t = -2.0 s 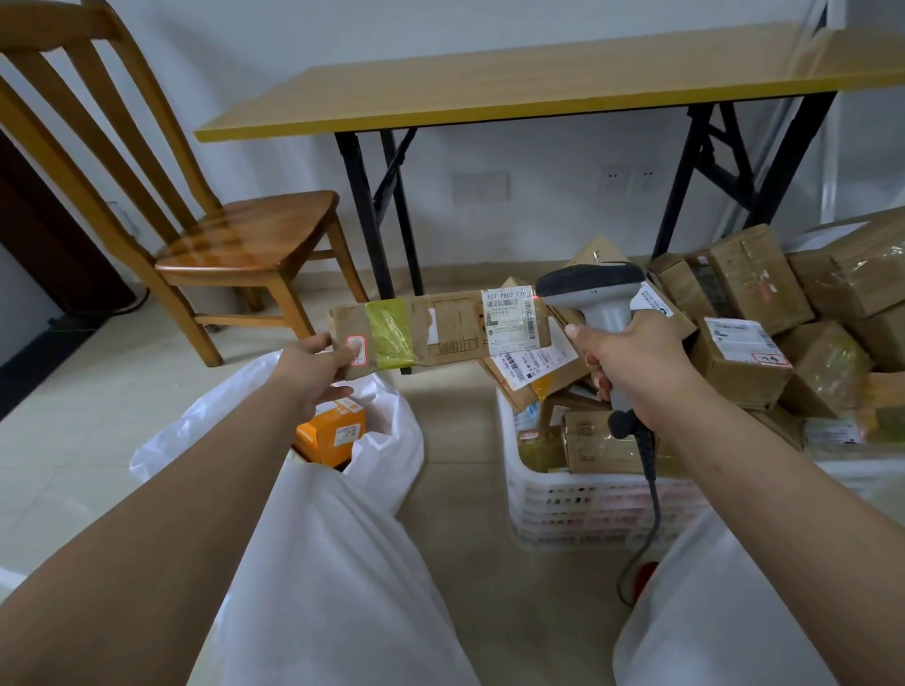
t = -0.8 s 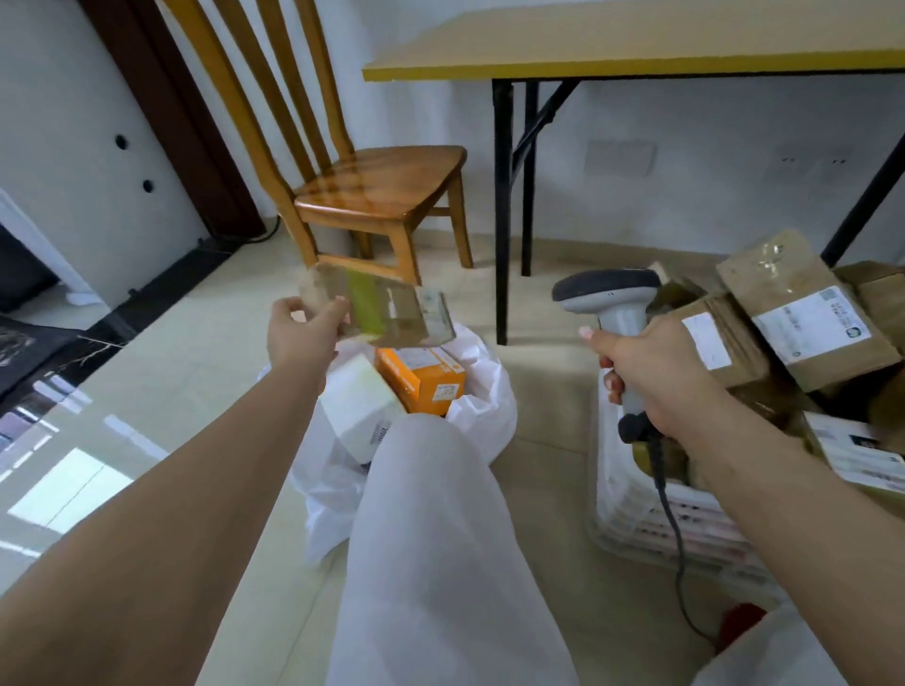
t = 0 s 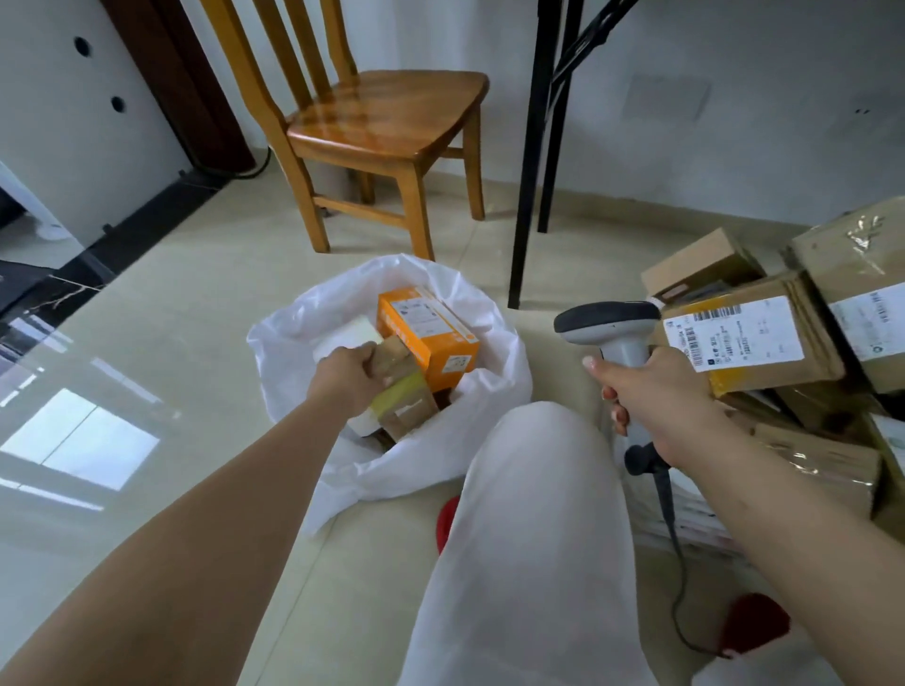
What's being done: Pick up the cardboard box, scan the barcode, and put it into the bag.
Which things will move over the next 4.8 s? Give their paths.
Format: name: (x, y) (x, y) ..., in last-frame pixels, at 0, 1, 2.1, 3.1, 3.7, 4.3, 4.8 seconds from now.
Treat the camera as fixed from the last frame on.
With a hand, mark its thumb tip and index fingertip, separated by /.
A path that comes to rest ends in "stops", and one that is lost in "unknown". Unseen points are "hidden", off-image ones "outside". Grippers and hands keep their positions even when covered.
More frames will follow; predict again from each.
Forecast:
grey barcode scanner: (614, 335) outside outside outside outside outside outside
slim cardboard box with yellow tape: (399, 388) (427, 367) stops
long cardboard box with white label: (863, 290) (863, 290) (884, 310) (894, 326) outside (870, 263) (760, 207)
left hand: (389, 376)/(379, 359) (776, 318)/(762, 273) outside/(878, 219) (844, 331)/outside (900, 275)/outside outside/(830, 152) (697, 271)/(685, 116)
right hand: (585, 353)/(605, 373) outside outside outside outside outside outside

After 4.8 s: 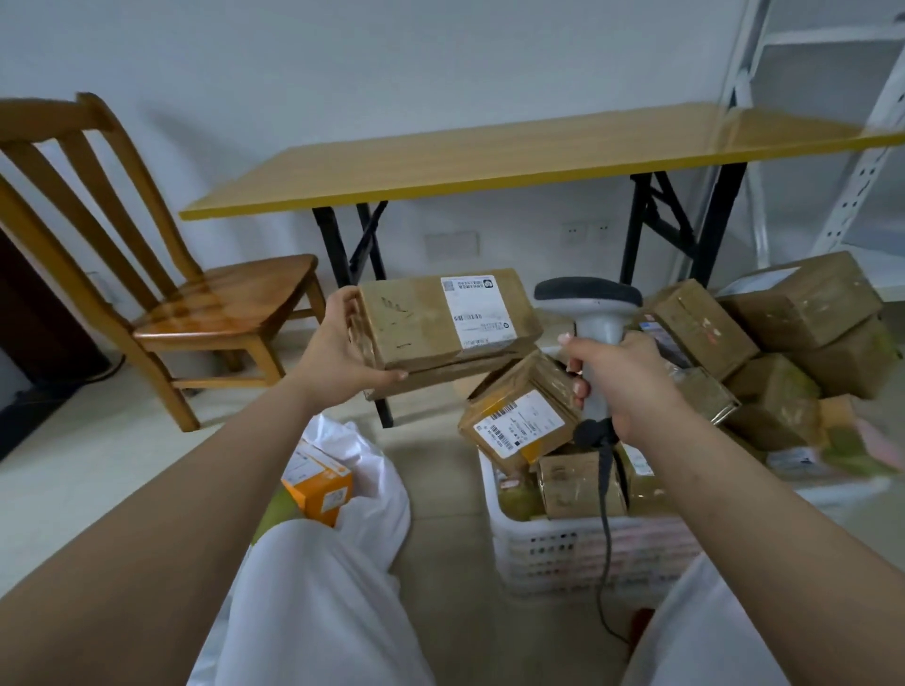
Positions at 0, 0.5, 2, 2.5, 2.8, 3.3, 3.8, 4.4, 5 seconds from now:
grey barcode scanner: (593, 311) (554, 328) (545, 322) (546, 322) (545, 322) (535, 323) (454, 342) (335, 409) (308, 450)
long cardboard box with white label: (445, 325) (421, 332) (400, 336) (396, 337) (395, 336) (389, 341) (319, 353) (153, 480) (144, 520)
left hand: (405, 376)/(369, 292) (381, 386)/(346, 302) (357, 389)/(323, 313) (355, 391)/(319, 314) (354, 391)/(317, 316) (349, 395)/(309, 319) (285, 413)/(228, 345) (151, 495)/(52, 510) (171, 524)/(69, 569)
right hand: (558, 332)/(573, 346) (530, 354)/(545, 360) (523, 354)/(541, 364) (521, 357)/(539, 366) (521, 358)/(538, 368) (512, 358)/(531, 368) (434, 376)/(454, 384) (323, 439)/(337, 445) (296, 478)/(315, 481)

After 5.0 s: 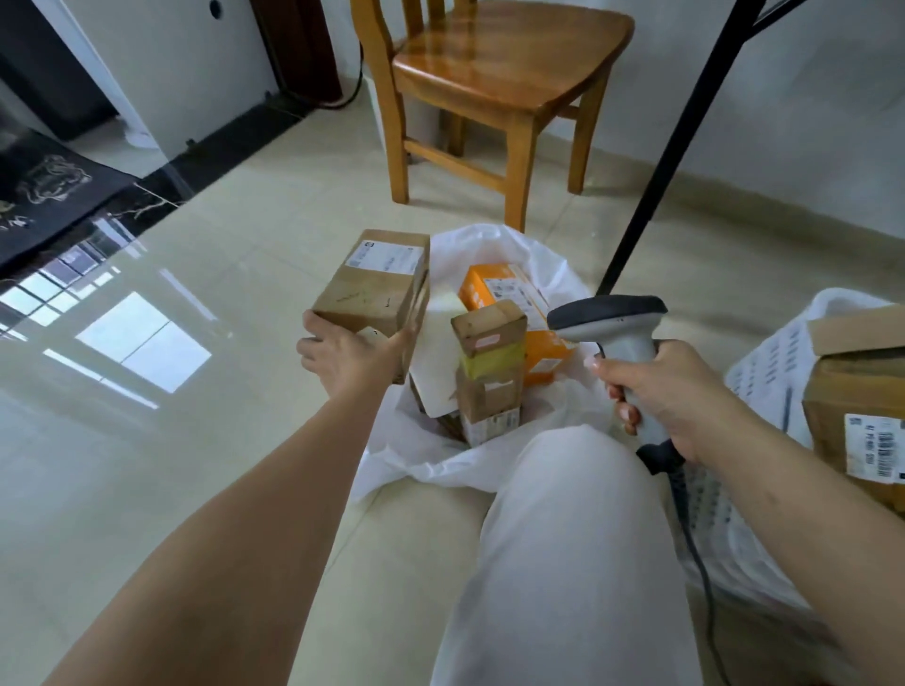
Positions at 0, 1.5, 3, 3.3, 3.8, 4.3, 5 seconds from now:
grey barcode scanner: (615, 331) (573, 306) outside outside outside outside outside
long cardboard box with white label: (375, 294) (466, 307) stops
white woven bag: (474, 368) (452, 363) (536, 405) stops
left hand: (413, 323)/(316, 317) (340, 381)/(347, 381) (885, 294)/(858, 236) outside outside outside outside
right hand: (585, 359)/(605, 375) (545, 321)/(556, 334) outside outside outside outside outside

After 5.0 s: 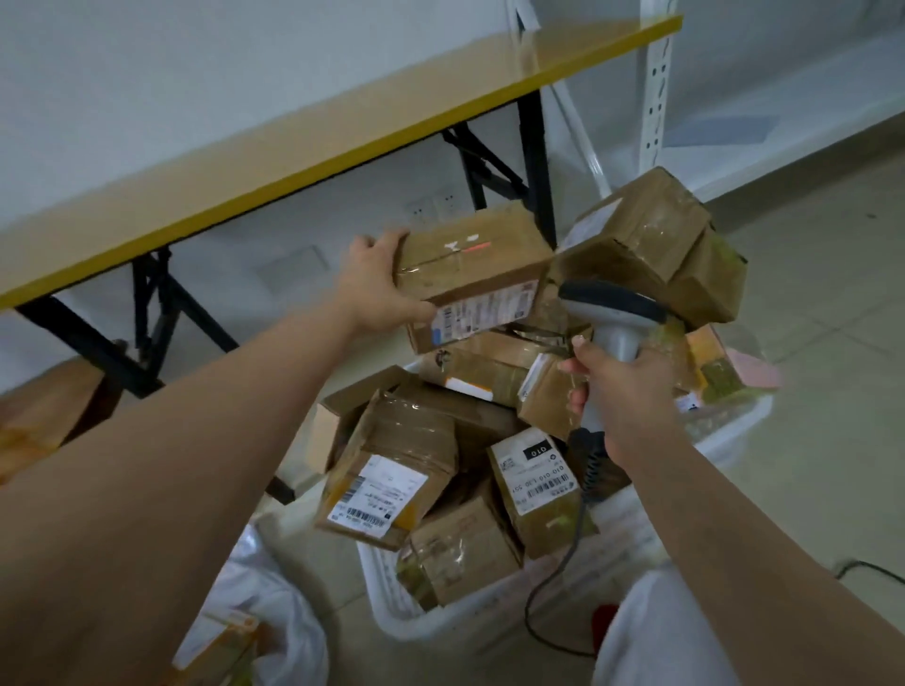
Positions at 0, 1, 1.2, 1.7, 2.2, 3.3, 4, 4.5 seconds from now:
grey barcode scanner: (614, 320) (176, 388) (175, 415) (172, 424) (168, 420) (23, 576) (13, 672) (48, 613)
small cardboard box with blue-marked label: (474, 274) (152, 423) (162, 434) (148, 447) (130, 457) outside outside outside
left hand: (436, 308)/(409, 231) (140, 513)/(130, 501) (154, 517)/(144, 506) (153, 520)/(146, 516) (148, 524)/(139, 519) outside outside outside
right hand: (575, 337)/(580, 350) (116, 461)/(185, 447) (142, 475)/(184, 483) (153, 489)/(192, 503) (145, 490)/(196, 494) (2, 638)/(46, 629) outside (35, 670)/(67, 665)

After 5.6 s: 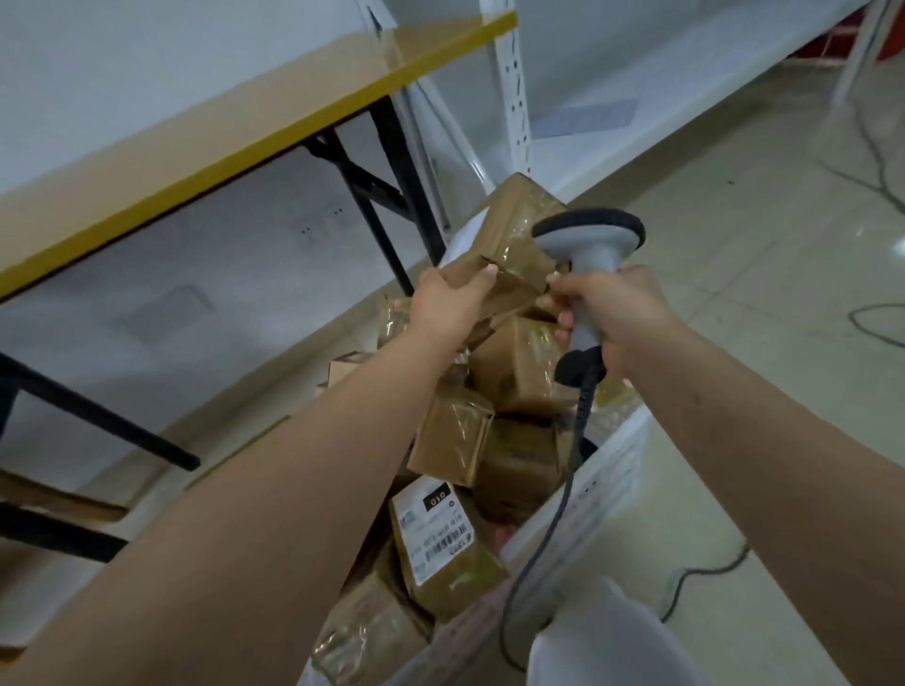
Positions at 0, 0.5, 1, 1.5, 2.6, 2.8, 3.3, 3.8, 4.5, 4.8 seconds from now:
grey barcode scanner: (590, 245) (543, 146) (535, 163) (304, 317) outside outside outside outside outside outside
large cardboard box with red-cornered label: (506, 243) (497, 234) (449, 253) outside hidden hidden hidden hidden hidden outside
left hand: (489, 263)/(454, 275) (457, 237)/(462, 272) (427, 247)/(441, 282) (126, 482)/(94, 445) outside outside outside outside outside outside
right hand: (545, 281)/(553, 289) (516, 169)/(536, 171) (505, 181)/(524, 196) (256, 337)/(295, 352) outside outside outside outside outside outside

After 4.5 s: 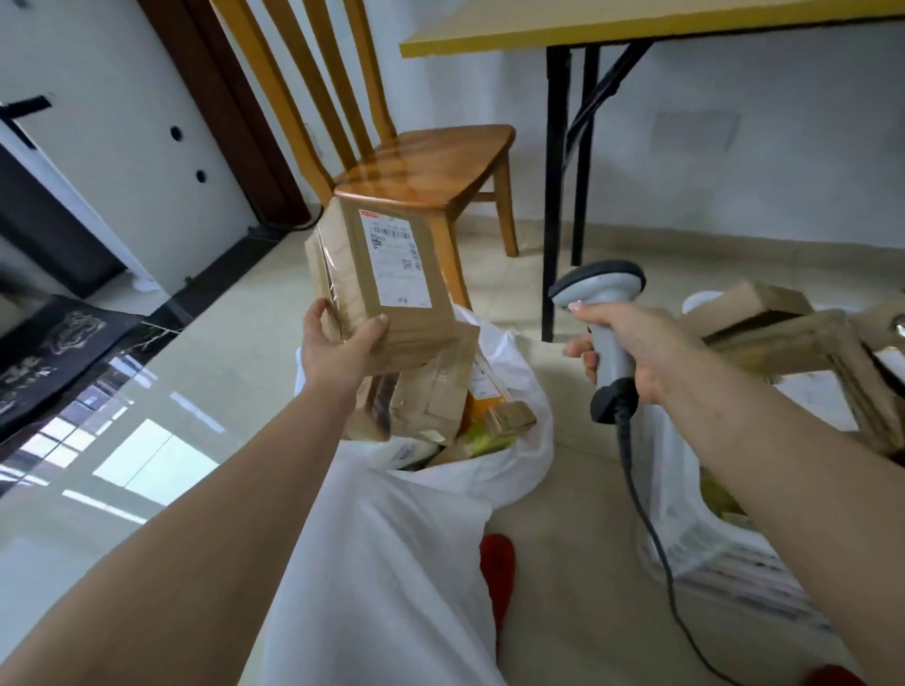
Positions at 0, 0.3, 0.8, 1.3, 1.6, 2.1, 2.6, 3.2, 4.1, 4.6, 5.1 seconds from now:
grey barcode scanner: (602, 297) (574, 341) (459, 332) (441, 338) (438, 334) (437, 341) (437, 334) (405, 320) (426, 309) (426, 298) (440, 286)
large cardboard box with red-cornered label: (385, 283) (385, 298) (368, 299) (350, 320) (348, 318) (347, 338) (348, 336) (319, 367) (341, 332) (347, 334) (365, 312)
white woven bag: (431, 417) (431, 417) (431, 417) (431, 417) (431, 417) (414, 451) (411, 445) (382, 448) (375, 442) stops
left hand: (383, 315)/(324, 296) (369, 312)/(330, 306) (373, 331)/(369, 334) (375, 352)/(351, 350) (378, 354)/(347, 359) (311, 416)/(291, 436) (287, 422)/(294, 442) (234, 403)/(248, 418) (237, 415)/(232, 422) (253, 420)/(243, 425) (247, 424)/(242, 428)
right hand: (561, 308)/(570, 331) (538, 369)/(548, 378) (420, 293)/(440, 352) (380, 307)/(419, 347) (376, 314)/(412, 344) (370, 323)/(418, 348) (378, 323)/(413, 345) (317, 333)/(402, 337) (357, 307)/(427, 320) (357, 308)/(434, 312) (373, 289)/(439, 299)

